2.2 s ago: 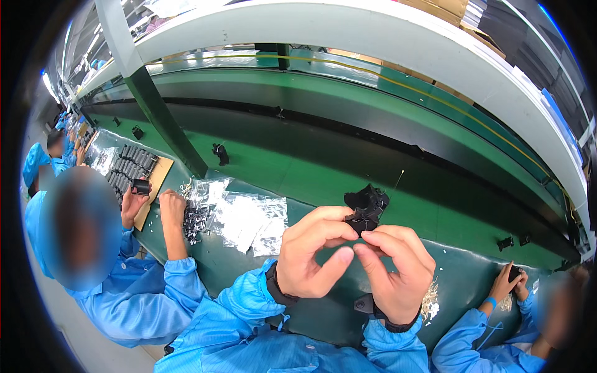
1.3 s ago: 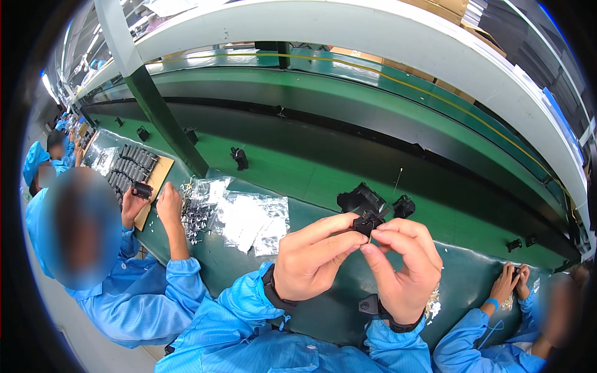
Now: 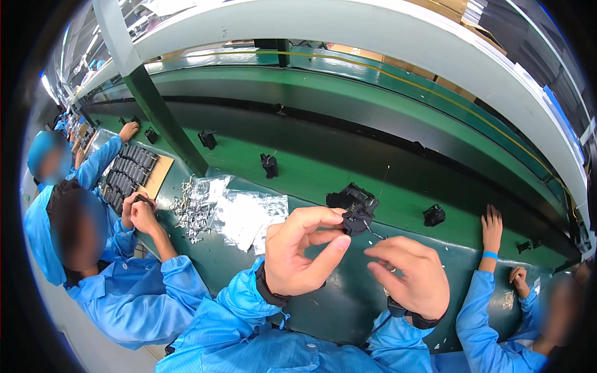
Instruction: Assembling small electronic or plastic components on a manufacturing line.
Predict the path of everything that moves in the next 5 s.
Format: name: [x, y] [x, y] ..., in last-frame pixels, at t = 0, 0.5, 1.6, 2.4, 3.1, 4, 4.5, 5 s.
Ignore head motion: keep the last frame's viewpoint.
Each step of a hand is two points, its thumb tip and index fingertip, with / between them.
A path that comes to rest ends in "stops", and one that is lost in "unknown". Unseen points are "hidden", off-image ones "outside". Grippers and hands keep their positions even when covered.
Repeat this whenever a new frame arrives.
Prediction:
black plastic housing with wires: [354, 208] [357, 210] [354, 211] [357, 212] [356, 215] [358, 217] [359, 219] [362, 221]
left hand: [342, 239]/[336, 215] [345, 232]/[342, 210] [348, 234]/[341, 221] [355, 244]/[354, 225] [355, 246]/[359, 231] [352, 248]/[352, 223] stops
right hand: [372, 270]/[372, 256] [363, 255]/[375, 240] [359, 244]/[368, 239] [371, 236]/[379, 231] [375, 237]/[382, 234] [377, 237]/[385, 234] [377, 237]/[386, 237] [377, 242]/[384, 238]

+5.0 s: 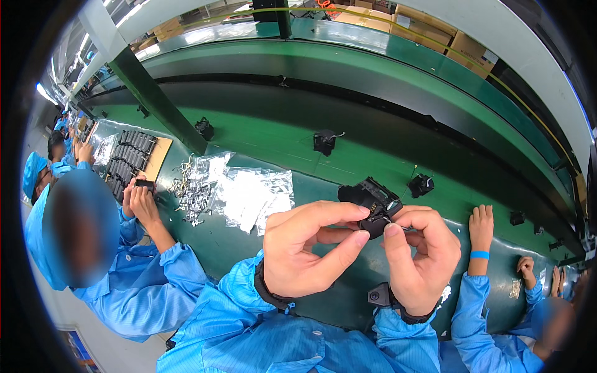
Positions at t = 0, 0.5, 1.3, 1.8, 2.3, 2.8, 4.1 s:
black plastic housing with wires: [371, 203] [369, 203] [368, 212] [359, 190] [366, 204] [366, 201] [296, 143]
black plastic housing with wires: [325, 142] [325, 142] [325, 142] [325, 142] [325, 142] [325, 142] [426, 173]
left hand: [358, 238]/[360, 209] [357, 238]/[362, 211] [348, 237]/[347, 202] [352, 228]/[349, 197] [359, 232]/[364, 200] [357, 224]/[359, 198] [288, 144]/[283, 133]
right hand: [389, 227]/[396, 222] [385, 227]/[395, 221] [384, 226]/[381, 221] [369, 254]/[384, 247] [343, 275]/[370, 268] [340, 265]/[365, 262] [424, 173]/[424, 168]

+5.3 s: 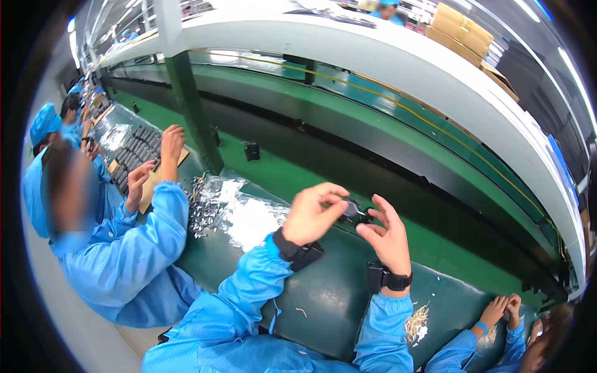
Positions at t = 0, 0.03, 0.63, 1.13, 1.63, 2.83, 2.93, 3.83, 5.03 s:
black plastic housing with wires: [351, 210] [357, 214] [493, 300] stops
black plastic housing with wires: hidden hidden [423, 236] [426, 235] [487, 280] stops
left hand: [343, 205]/[344, 194] [349, 209]/[351, 198] [356, 212]/[365, 201] [234, 227]/[273, 217] [353, 223]/[359, 228] [375, 260]/[378, 260] [374, 261]/[377, 261] [372, 249]/[377, 249] [339, 224]/[345, 220]
right hand: [365, 226]/[379, 199] [357, 232]/[376, 198] [415, 239]/[427, 231] [416, 241]/[439, 226] [493, 308]/[474, 316] [512, 317]/[490, 342] [508, 326]/[481, 347] [359, 293]/[355, 280] [309, 323]/[302, 306]

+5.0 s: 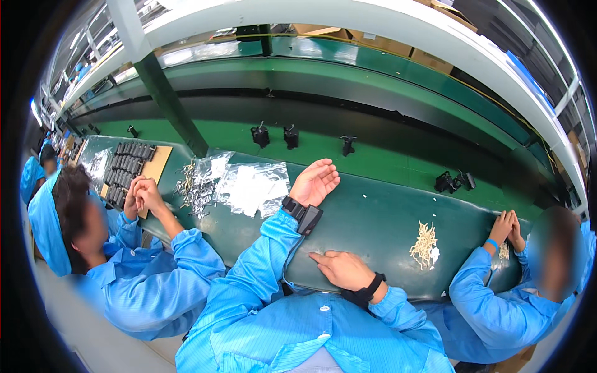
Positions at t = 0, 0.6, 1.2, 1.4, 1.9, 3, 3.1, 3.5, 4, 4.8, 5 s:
beige backing paper strip: [314, 252] [415, 239] hidden hidden hidden hidden hidden hidden hidden hidden hidden
left hand: [323, 167]/[328, 162] [337, 177]/[340, 174] [337, 179]/[341, 177] [338, 180]/[342, 179] [334, 178]/[339, 176] [338, 179]/[342, 177] [338, 179]/[342, 177] [337, 179]/[341, 177] [340, 178]/[344, 176] stops
right hand: [323, 268]/[312, 254] [416, 248]/[416, 241] [417, 230]/[417, 224] [410, 225]/[409, 219] [349, 177]/[346, 173] stops

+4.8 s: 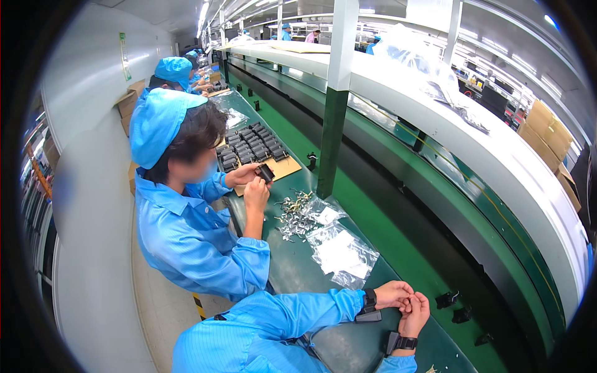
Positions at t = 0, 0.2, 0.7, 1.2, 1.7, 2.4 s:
right hand: [415, 297]/[416, 293] [414, 298]/[416, 294] [415, 297]/[416, 294] [414, 298]/[415, 295] [409, 300]/[408, 298] [407, 305]/[408, 302]

